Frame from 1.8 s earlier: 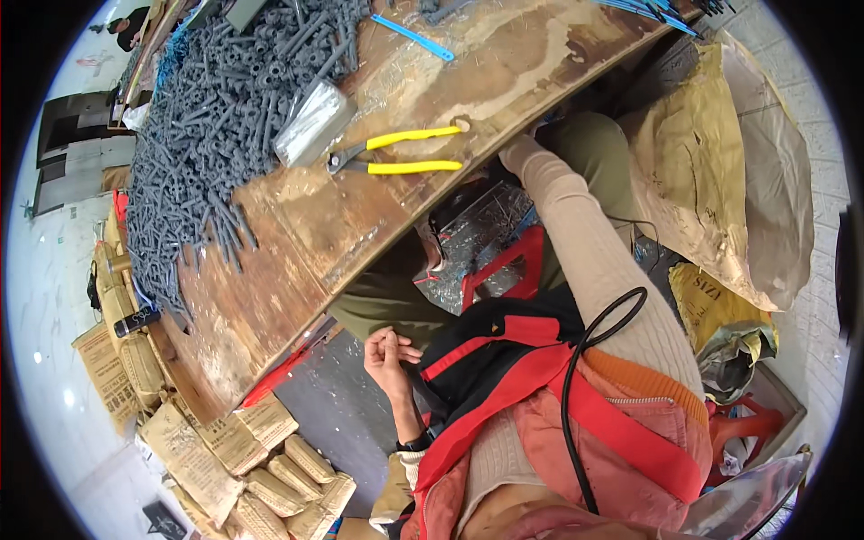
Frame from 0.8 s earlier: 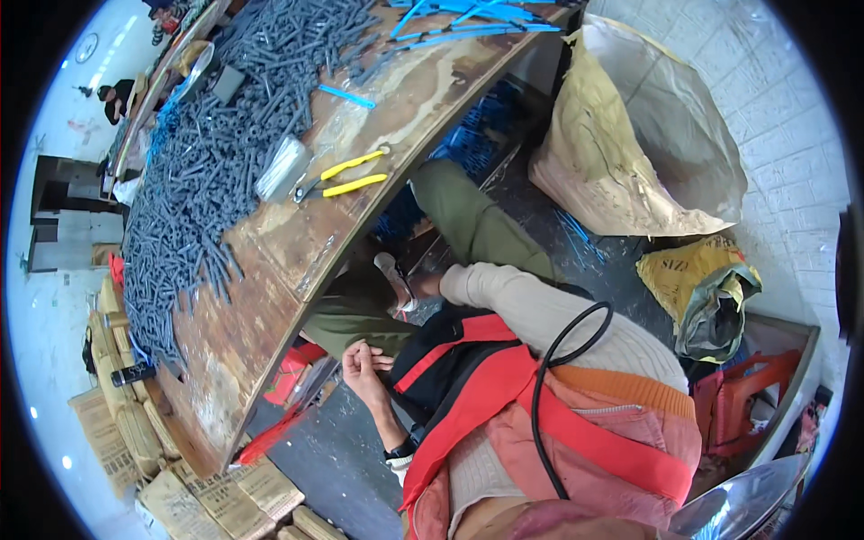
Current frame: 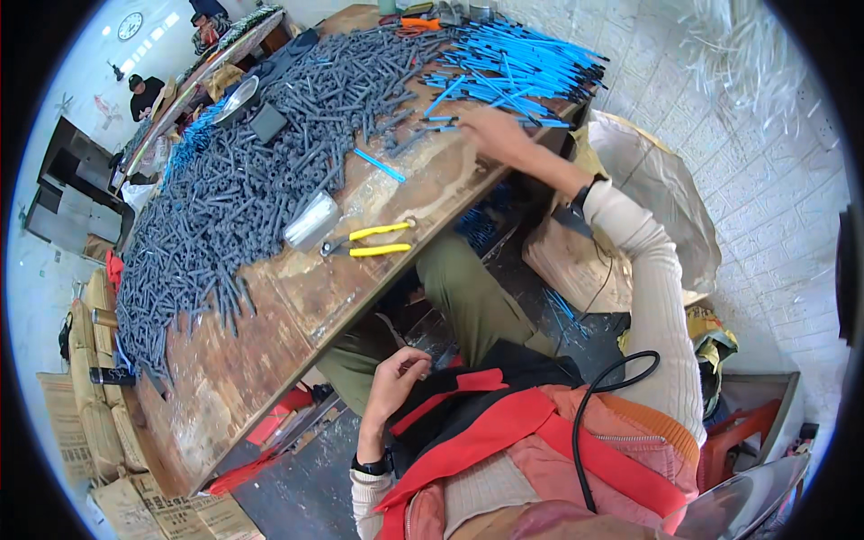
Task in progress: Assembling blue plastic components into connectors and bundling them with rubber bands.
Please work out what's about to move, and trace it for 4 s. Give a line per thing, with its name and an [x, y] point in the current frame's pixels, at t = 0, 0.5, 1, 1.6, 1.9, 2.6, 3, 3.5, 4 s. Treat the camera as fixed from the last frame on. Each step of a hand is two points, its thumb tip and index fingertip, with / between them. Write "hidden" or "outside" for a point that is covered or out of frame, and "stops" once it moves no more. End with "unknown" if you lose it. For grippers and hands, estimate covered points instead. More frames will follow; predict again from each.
bundle of blue ribs with black tips: hidden [446, 95] [359, 309] [372, 296] [389, 289] [398, 302] [378, 312] [379, 311] [344, 284]
heap of blue ribs with black tips: [513, 65] [513, 65] [513, 65] [513, 65] [503, 76] [472, 105] stops
left hand: [421, 363]/[424, 359] [445, 319]/[450, 318] [341, 298]/[332, 279] [366, 281]/[356, 277] [396, 290]/[390, 289] [404, 300]/[400, 298] [380, 309]/[379, 307] [379, 302]/[375, 300] [330, 258]/[327, 246]
right hand: [461, 136]/[453, 130] [461, 78]/[460, 76] [369, 296]/[369, 282] [445, 146]/[437, 131] [506, 74]/[521, 47] [455, 112]/[467, 74] [467, 96]/[464, 85] [443, 104]/[441, 100] [387, 152]/[381, 141]

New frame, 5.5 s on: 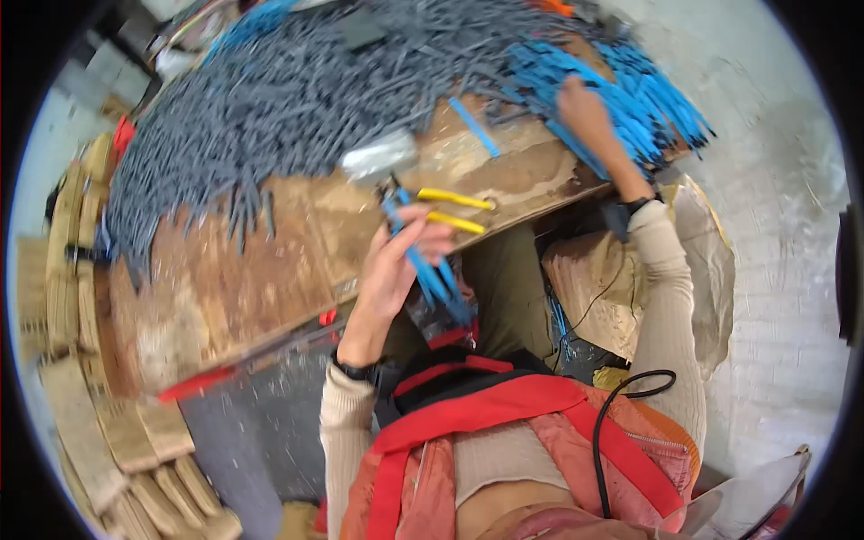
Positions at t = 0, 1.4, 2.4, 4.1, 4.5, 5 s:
bundle of blue ribs with black tips: [420, 254] [429, 255] [415, 275] [435, 280] [432, 267] [401, 282]
left hand: [415, 221]/[425, 211] [432, 232]/[432, 218] [393, 224]/[393, 214] [420, 243]/[421, 232] [427, 231]/[426, 217] [378, 246]/[370, 228]
right hand: [564, 92]/[570, 89] [556, 128]/[559, 123] [517, 168]/[516, 159] [552, 138]/[552, 130] [557, 130]/[558, 121] [529, 224]/[528, 210]

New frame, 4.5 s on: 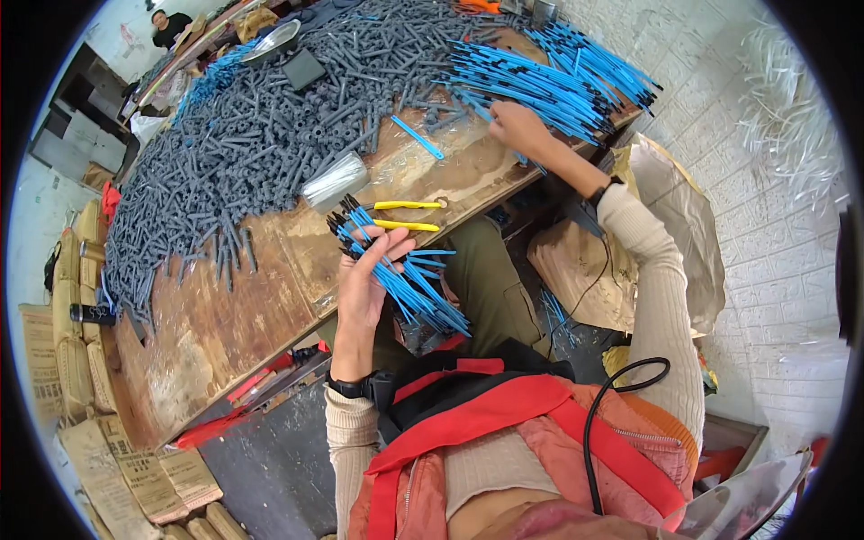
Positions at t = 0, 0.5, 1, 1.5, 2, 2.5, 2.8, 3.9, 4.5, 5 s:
bundle of blue ribs with black tips: [393, 270] [370, 290] [363, 298] [367, 299] [382, 288] [354, 288] [348, 313] [366, 287] [365, 298] [374, 295]
left hand: [381, 238]/[380, 226] [341, 260]/[334, 247] [362, 262]/[351, 246] [361, 269]/[356, 265] [378, 263]/[378, 254] [341, 261]/[325, 245] [350, 283]/[337, 279] [379, 280]/[379, 258] [374, 285]/[376, 265] [382, 285]/[383, 268]
right hand: [496, 122]/[495, 113] [475, 212]/[469, 199] [460, 268]/[446, 256] [459, 284]/[443, 280] [495, 93]/[489, 82] [408, 212]/[399, 186] [388, 296]/[381, 282] [383, 212]/[383, 216] [404, 195]/[402, 192] [408, 129]/[401, 126]

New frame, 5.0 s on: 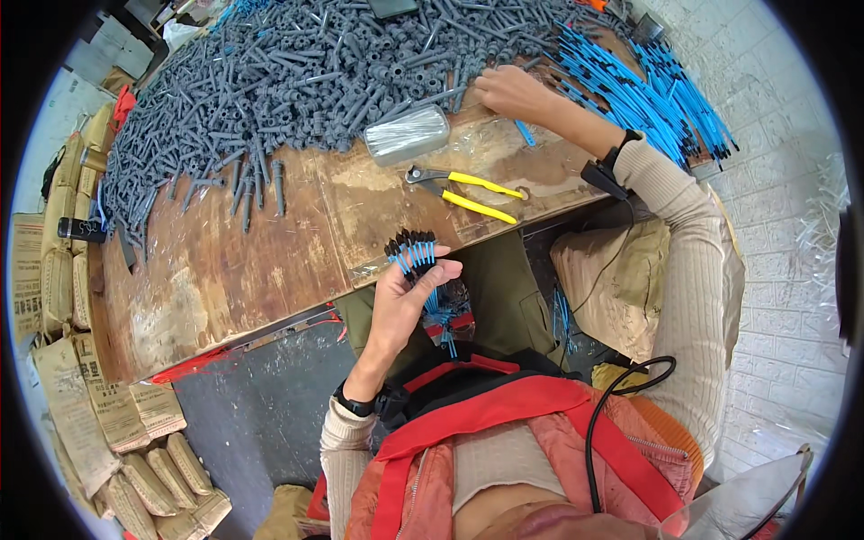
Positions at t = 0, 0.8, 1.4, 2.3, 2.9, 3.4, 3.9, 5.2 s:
bundle of blue ribs with black tips: [427, 278] [434, 284] [429, 295] [447, 339] [447, 337] [448, 335] [449, 334] [455, 331]
thin metal wire pin: hidden [461, 112] [449, 143] [439, 299] [439, 298] [437, 301] [440, 302] [434, 309]
left hand: [439, 270]/[443, 250] [450, 277]/[458, 256] [439, 278]/[439, 253] [457, 323]/[463, 306] [456, 321]/[464, 305] [457, 320]/[466, 303] [448, 313]/[467, 303] [438, 310]/[474, 307]
right hand: [491, 98]/[486, 94] [475, 114]/[464, 106] [467, 159]/[458, 147] [482, 308]/[456, 297] [485, 304]/[458, 293] [473, 302]/[455, 295] [474, 299]/[456, 291] [458, 308]/[438, 298]

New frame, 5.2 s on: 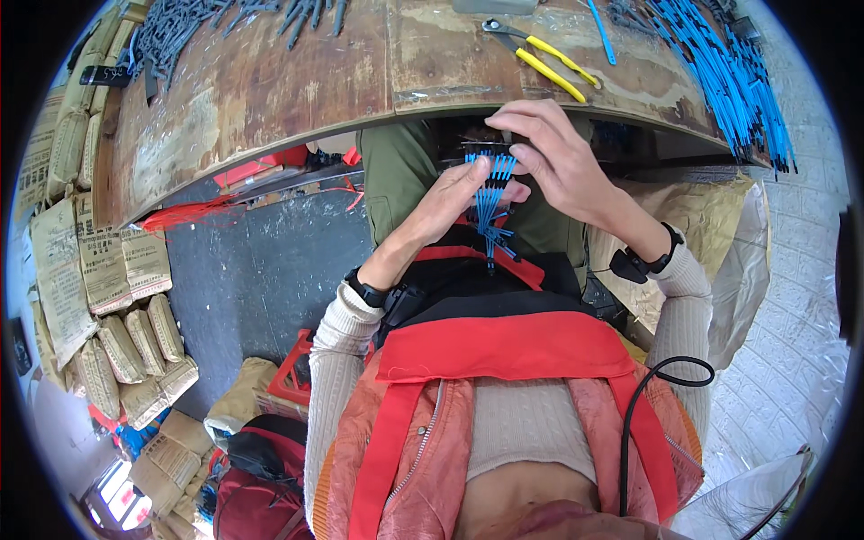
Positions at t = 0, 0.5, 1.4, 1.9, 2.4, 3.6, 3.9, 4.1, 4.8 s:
bundle of blue ribs with black tips: [490, 192] [506, 133] [497, 139] [476, 113] [469, 121] [472, 107] stops
thin metal wire pin: [482, 143] [488, 98] [492, 95] [467, 87] [470, 92] [464, 79] [460, 82] [463, 82] [424, 75]
thin metal wire pin: hidden hidden hidden outside [519, 60] [497, 45] [494, 50] [497, 52] [503, 47]
left hand: [480, 158]/[515, 176] [525, 125]/[536, 121] [518, 115]/[530, 105] [498, 130]/[512, 122] [489, 118]/[503, 105] [489, 104]/[505, 94] [488, 109]/[502, 101] [490, 110]/[503, 103] [494, 108]/[510, 98]
right hand: [509, 152]/[491, 132] [575, 23]/[575, 17] [569, 2]/outside outside [550, 86]/[537, 67] [541, 74]/[516, 43] [544, 80]/[519, 49] [551, 75]/[522, 51] [545, 76]/[528, 44]

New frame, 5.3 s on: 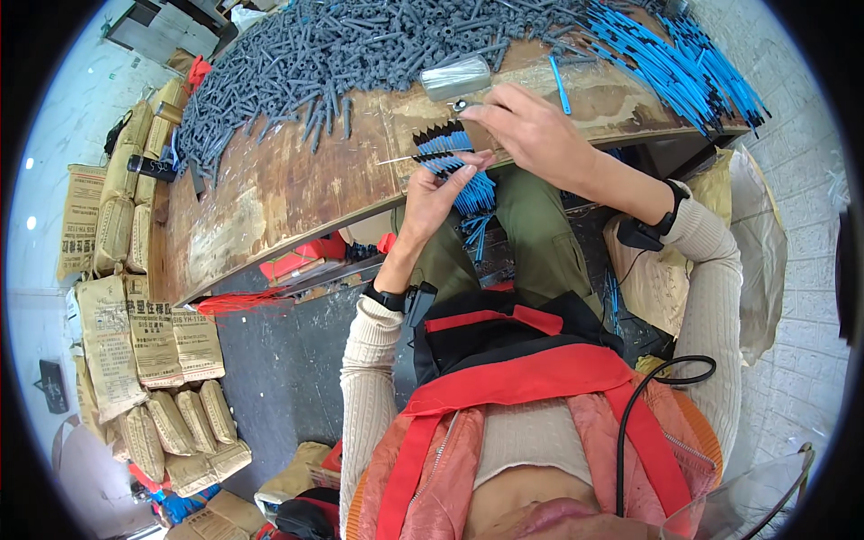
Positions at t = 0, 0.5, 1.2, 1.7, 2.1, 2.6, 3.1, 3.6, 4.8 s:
thin metal wire pin: [414, 157] [416, 160] [414, 163] [416, 165] [423, 167] [427, 162] [428, 163] [433, 161] [439, 158]
right hand: [487, 143]/[476, 112] [497, 131]/[473, 108] [495, 133]/[474, 114] [494, 141]/[476, 118] [486, 144]/[471, 122] [492, 140]/[478, 120] [483, 142]/[466, 117] [487, 132]/[462, 118] [485, 136]/[459, 124]

